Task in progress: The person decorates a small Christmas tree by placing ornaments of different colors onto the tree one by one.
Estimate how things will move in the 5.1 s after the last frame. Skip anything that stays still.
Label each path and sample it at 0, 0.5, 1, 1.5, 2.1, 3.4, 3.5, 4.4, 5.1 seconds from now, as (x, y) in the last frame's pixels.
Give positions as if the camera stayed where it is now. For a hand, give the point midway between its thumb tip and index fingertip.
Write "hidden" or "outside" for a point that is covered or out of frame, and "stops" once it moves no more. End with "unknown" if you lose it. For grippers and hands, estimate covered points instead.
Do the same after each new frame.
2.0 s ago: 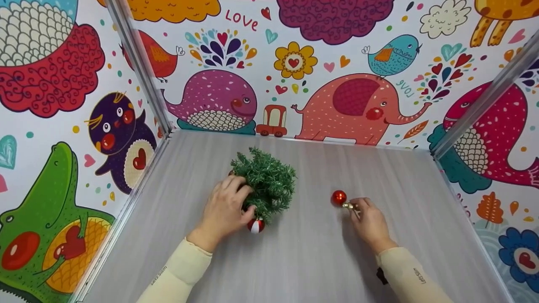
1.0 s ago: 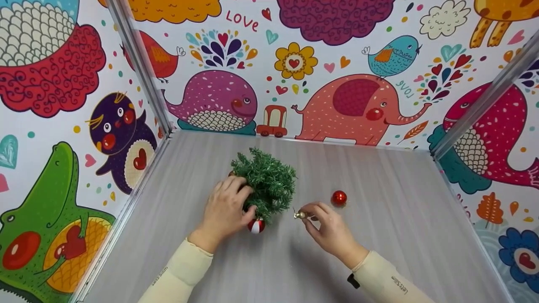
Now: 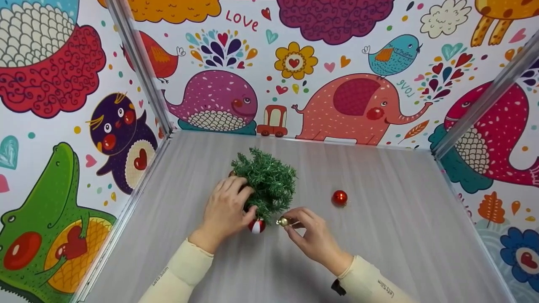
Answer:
small gold ornament: (283, 222) (281, 220) (279, 222) (278, 224) (280, 228) hidden hidden (270, 230) (269, 229)
left hand: (253, 203) (254, 205) (269, 224) (273, 225) (266, 224) (270, 228) (269, 228) (262, 225) (261, 223)
right hand: (284, 226) (283, 225) (280, 226) (280, 227) (281, 232) (273, 234) (274, 234) (273, 227) (273, 223)

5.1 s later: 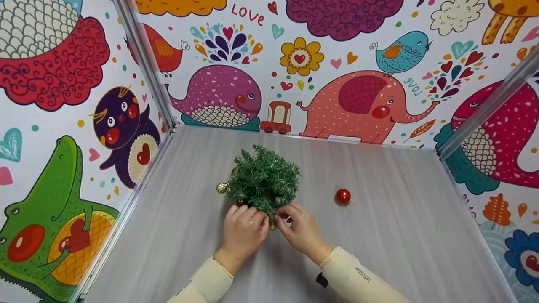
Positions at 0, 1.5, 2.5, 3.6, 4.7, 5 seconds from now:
left hand: (264, 220) (263, 217) (259, 205) (258, 206) (255, 209) (254, 208)
right hand: (276, 221) (282, 222) (317, 222) (342, 199) stops

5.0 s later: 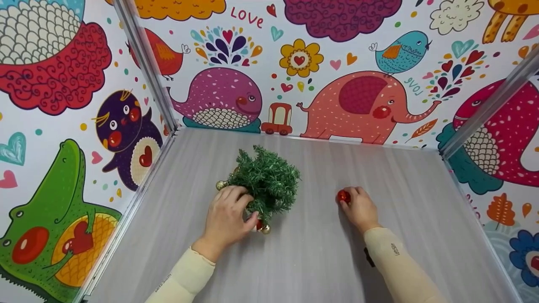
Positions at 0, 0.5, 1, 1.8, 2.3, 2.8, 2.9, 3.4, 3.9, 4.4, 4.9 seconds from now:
shiny red ball ornament: (344, 197) (344, 197) (344, 197) (344, 197) (338, 196) (322, 200) (319, 201) (303, 206) (289, 209) (284, 207) (283, 205)
right hand: (343, 200) (343, 200) (343, 200) (343, 200) (338, 200) (321, 204) (318, 205) (304, 212) (291, 213) (287, 212) (286, 209)

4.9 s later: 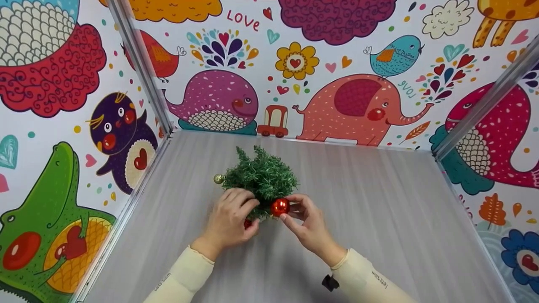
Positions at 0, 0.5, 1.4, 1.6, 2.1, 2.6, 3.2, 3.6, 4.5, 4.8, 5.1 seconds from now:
shiny red ball ornament: (280, 207) (281, 206) (283, 207) (282, 211) (270, 224) (266, 226) (267, 225) (270, 223) (269, 207) stops
left hand: (257, 214) (262, 215) (259, 215) (261, 215) (268, 214) (268, 214) (269, 214) (267, 214) (263, 195) stops
right hand: (283, 211) (285, 210) (286, 211) (286, 213) (284, 220) (281, 219) (273, 213) (274, 216) (277, 197) stops

